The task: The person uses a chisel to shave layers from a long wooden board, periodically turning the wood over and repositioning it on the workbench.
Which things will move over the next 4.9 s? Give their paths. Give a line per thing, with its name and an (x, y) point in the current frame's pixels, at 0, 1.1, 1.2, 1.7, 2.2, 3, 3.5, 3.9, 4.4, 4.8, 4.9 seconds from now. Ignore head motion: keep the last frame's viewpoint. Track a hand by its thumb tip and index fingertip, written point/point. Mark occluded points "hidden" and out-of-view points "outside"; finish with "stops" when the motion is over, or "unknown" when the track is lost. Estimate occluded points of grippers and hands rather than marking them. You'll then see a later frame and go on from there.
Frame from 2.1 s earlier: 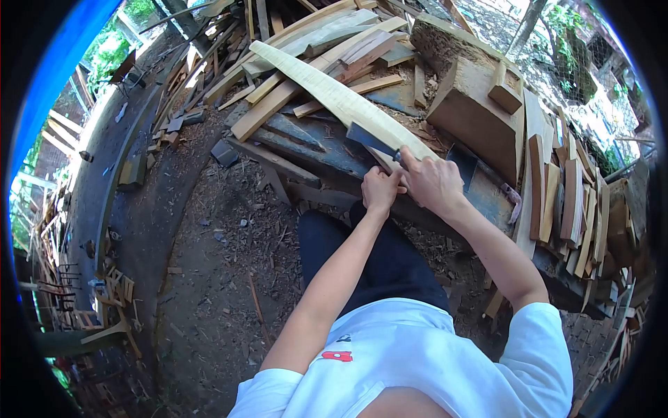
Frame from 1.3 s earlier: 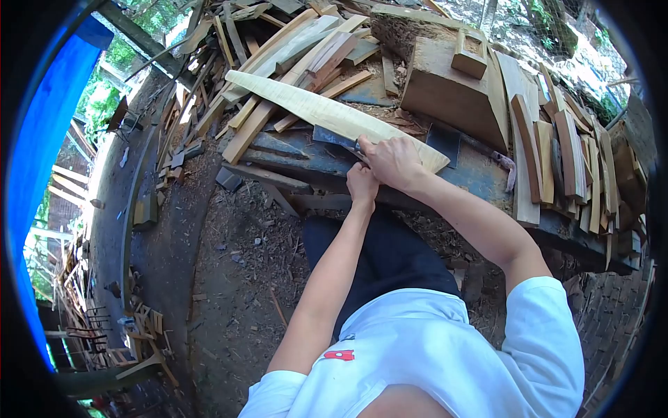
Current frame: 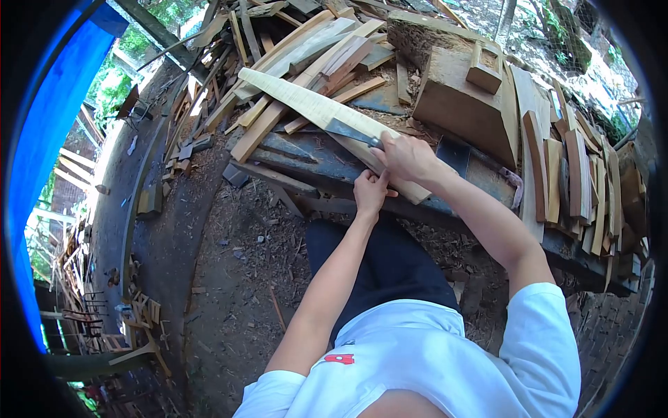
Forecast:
long tapered pale wooden board: (336, 117) (334, 119) (334, 120) (330, 118) (333, 124) (338, 127) (333, 120) (340, 124) (342, 126) stops
wide flat-bladed chisel: (361, 137) (379, 139) (347, 119) (387, 147) (300, 97) (319, 106) (393, 146) (368, 123) (373, 122) (429, 163) (443, 178)
right hand: (376, 152)/(389, 142) (397, 153)/(412, 144) (363, 131)/(377, 122) (403, 163)/(420, 152) (311, 107)/(327, 100) (333, 118)/(349, 110) (412, 164)/(428, 156) (383, 137)/(397, 130) (389, 136)/(403, 129) (445, 182)/(457, 173) (460, 197)/(472, 189)

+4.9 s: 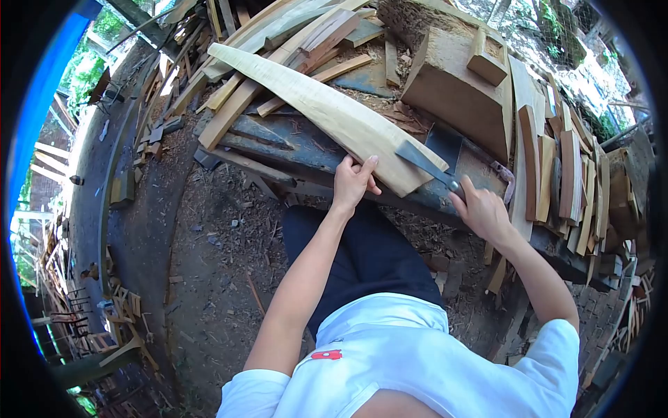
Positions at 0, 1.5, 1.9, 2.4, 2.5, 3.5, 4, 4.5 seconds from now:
long tapered pale wooden board: (328, 109) (319, 104) (320, 105) (314, 102) (311, 100) (316, 107) (311, 100) (314, 100)
wide flat-bladed chisel: (434, 171) (373, 127) (338, 106) (368, 131) (378, 136) (290, 90) (374, 152) (362, 150)
right hand: (452, 194)/(465, 185) (393, 145)/(411, 137) (356, 122)/(373, 113) (384, 146)/(402, 135) (398, 156)/(418, 147) (307, 103)/(326, 92) (391, 173)/(409, 159) (387, 172)/(399, 156)

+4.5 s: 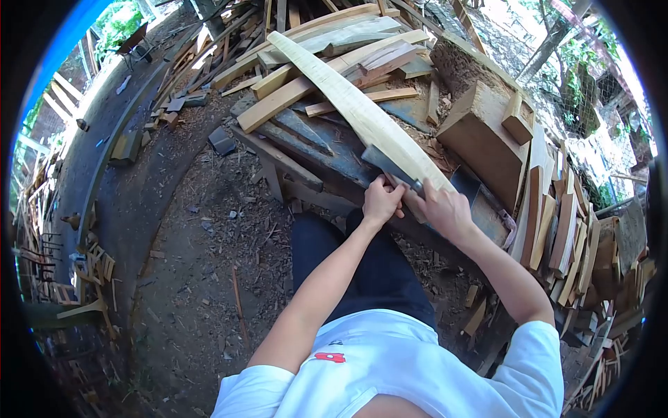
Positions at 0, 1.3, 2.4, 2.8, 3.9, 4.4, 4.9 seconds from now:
wide flat-bladed chisel: (399, 173) (358, 93) (389, 132) (326, 74) (383, 121) (350, 87) (407, 145)
right hand: (417, 198)/(430, 186) (370, 108)/(384, 107) (401, 148)/(416, 144) (336, 86)/(352, 85) (399, 137)/(415, 135) (361, 99)/(376, 99) (423, 160)/(441, 157)

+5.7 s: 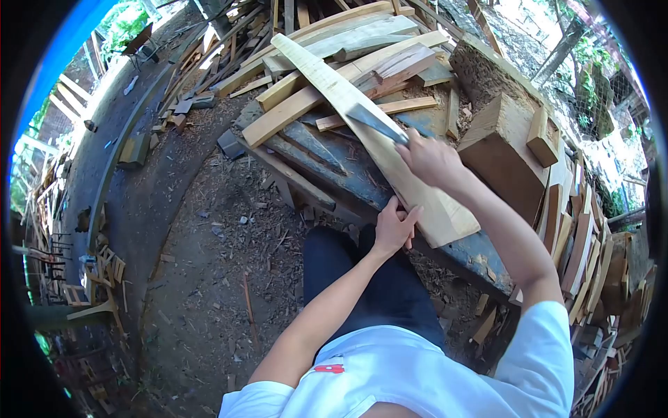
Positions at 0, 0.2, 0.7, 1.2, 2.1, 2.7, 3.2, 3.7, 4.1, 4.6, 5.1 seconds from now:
long tapered pale wooden board: (376, 133) (376, 137) (372, 128) (375, 131) (370, 128) (369, 125) (370, 126) (366, 124) (373, 124) (383, 137) (390, 147)
wide flat-bladed chisel: (383, 129) (333, 79) (401, 146) (342, 78) (346, 88) (297, 47) (357, 95) (289, 40) (417, 170) (421, 154) (481, 245)
right hand: (399, 147)/(415, 143) (343, 92)/(360, 94) (419, 168)/(436, 161) (353, 88)/(368, 96) (359, 101)/(376, 100) (315, 54)/(323, 64) (369, 107)/(387, 106) (303, 50)/(313, 59) (432, 196)/(447, 190) (433, 175)/(447, 173) (490, 272)/(501, 267)

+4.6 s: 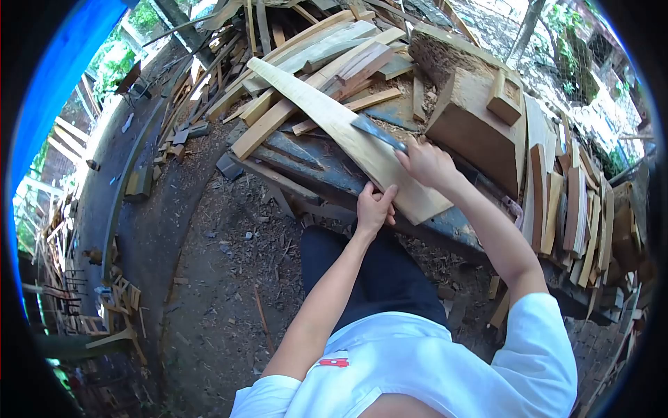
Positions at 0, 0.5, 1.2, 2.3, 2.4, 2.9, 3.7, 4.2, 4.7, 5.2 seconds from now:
long tapered pale wooden board: (349, 130) (357, 137) (360, 137) (345, 128) (346, 128) (347, 131) (346, 130) (346, 131) (348, 134) (343, 129)
wide flat-bladed chisel: (385, 138) (463, 214) (440, 194) (409, 159) (409, 163) (414, 171) (400, 161) (407, 167) (342, 109) (408, 162)
right hand: (399, 154)/(414, 150) (477, 238)/(489, 232) (457, 214)/(469, 209) (428, 177)/(444, 170) (429, 181)/(444, 175) (430, 190)/(444, 185) (418, 178)/(432, 172) (426, 187)/(440, 179) (357, 124)/(374, 121) (427, 181)/(443, 175)

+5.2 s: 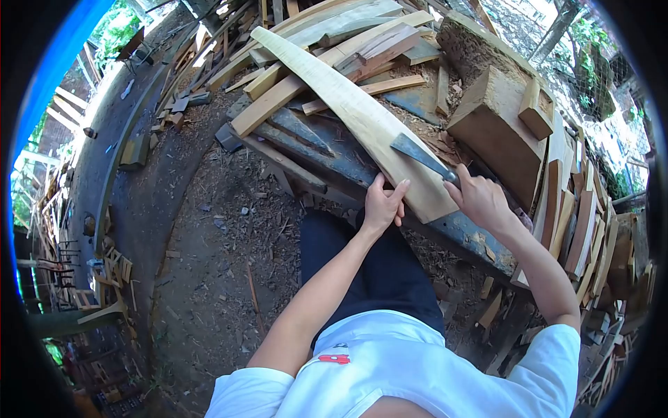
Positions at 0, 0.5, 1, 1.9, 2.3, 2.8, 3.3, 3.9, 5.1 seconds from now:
long tapered pale wooden board: (361, 115) (358, 117) (361, 114) (366, 120) (375, 126) (368, 122) (371, 124) (367, 121) (355, 113)
wide flat-bladed chisel: (429, 161) (351, 94) (371, 106) (431, 171) (456, 199) (427, 155) (476, 214) (463, 196) (386, 116)
right hand: (448, 185)/(464, 180) (365, 112)/(383, 106) (386, 125)/(405, 122) (445, 196)/(462, 191) (468, 226)/(482, 221) (440, 178)/(456, 175) (491, 238)/(504, 233) (479, 223)/(493, 218) (404, 135)/(423, 132)

